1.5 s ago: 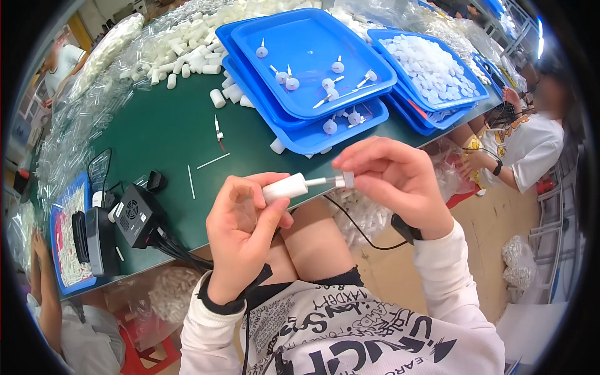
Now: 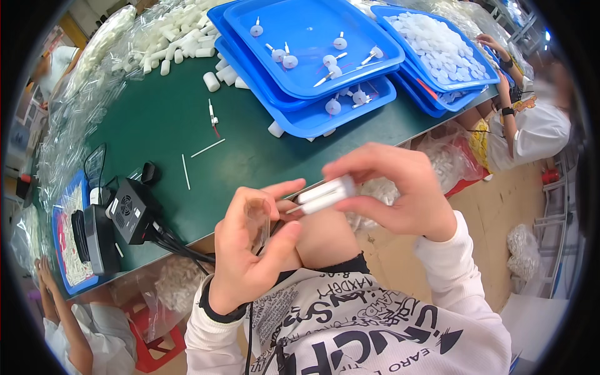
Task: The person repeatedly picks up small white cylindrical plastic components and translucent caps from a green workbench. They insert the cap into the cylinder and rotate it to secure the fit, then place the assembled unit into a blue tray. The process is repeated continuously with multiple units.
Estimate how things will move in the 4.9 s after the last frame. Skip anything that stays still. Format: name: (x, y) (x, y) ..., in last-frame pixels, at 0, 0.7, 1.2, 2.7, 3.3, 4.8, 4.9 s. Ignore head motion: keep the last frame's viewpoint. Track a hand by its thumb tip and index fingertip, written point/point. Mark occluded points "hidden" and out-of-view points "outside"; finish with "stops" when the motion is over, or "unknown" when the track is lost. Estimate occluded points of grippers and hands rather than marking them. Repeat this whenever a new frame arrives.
white cylinder: (322, 196) (330, 211) (328, 212) (315, 227) (300, 243) (302, 249) (303, 249)
translucent cap with stem and wires: (347, 186) hidden hidden (341, 220) (320, 235) stops
clear plastic tube: (258, 226) (290, 231) (293, 229) (288, 237) (293, 247) (297, 253) (298, 254)
left hand: (294, 225)/(278, 214) (305, 239)/(305, 206) (307, 240)/(306, 206) (311, 244)/(299, 220) (310, 245)/(300, 221) (308, 261)/(300, 229) (308, 259)/(299, 227)
right hand: (345, 204)/(330, 177) (344, 203)/(345, 194) (338, 203)/(340, 195) (347, 235)/(347, 210) (328, 238)/(319, 219) (333, 243)/(317, 226) (331, 244)/(319, 229)

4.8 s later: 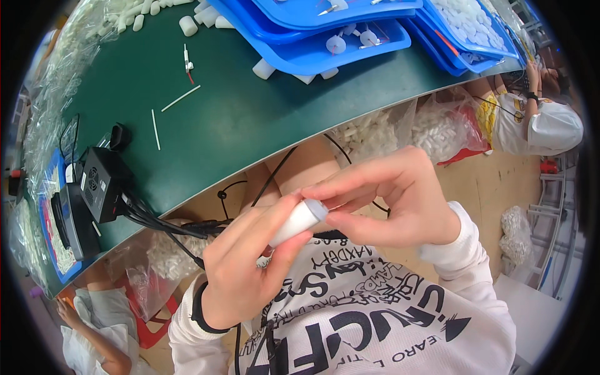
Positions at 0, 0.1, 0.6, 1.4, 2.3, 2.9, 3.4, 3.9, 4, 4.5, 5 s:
white cylinder: (294, 222) (295, 223) (301, 234) (298, 229) (292, 213) (288, 191) (297, 195) (303, 190) (304, 190) (305, 194) (301, 201)
translucent cap with stem and wires: (317, 209) (317, 209) (317, 226) (326, 215) (310, 202) (278, 172) (283, 182) (288, 179) (289, 179) (291, 181) (292, 189)
clear plastic tube: (288, 228) (289, 228) (296, 238) (291, 232) (287, 219) (290, 196) (300, 198) (306, 193) (307, 193) (308, 197) (303, 204)
left hand: (302, 236)/(293, 195) (302, 233)/(290, 193) (306, 241)/(298, 205) (305, 236)/(294, 198) (295, 219)/(288, 190) (277, 194)/(293, 184) (282, 192)/(300, 174) (282, 188)/(312, 172) (283, 189)/(314, 171) (287, 191)/(312, 175) (287, 195)/(296, 176)
right hand: (335, 216)/(314, 192) (333, 217)/(317, 196) (330, 224)/(319, 208) (326, 225)/(323, 202) (310, 213)/(302, 189) (305, 198)/(304, 196) (292, 209)/(305, 203) (302, 203)/(320, 189) (305, 201)/(322, 189) (303, 209)/(317, 190) (289, 222)/(299, 197)

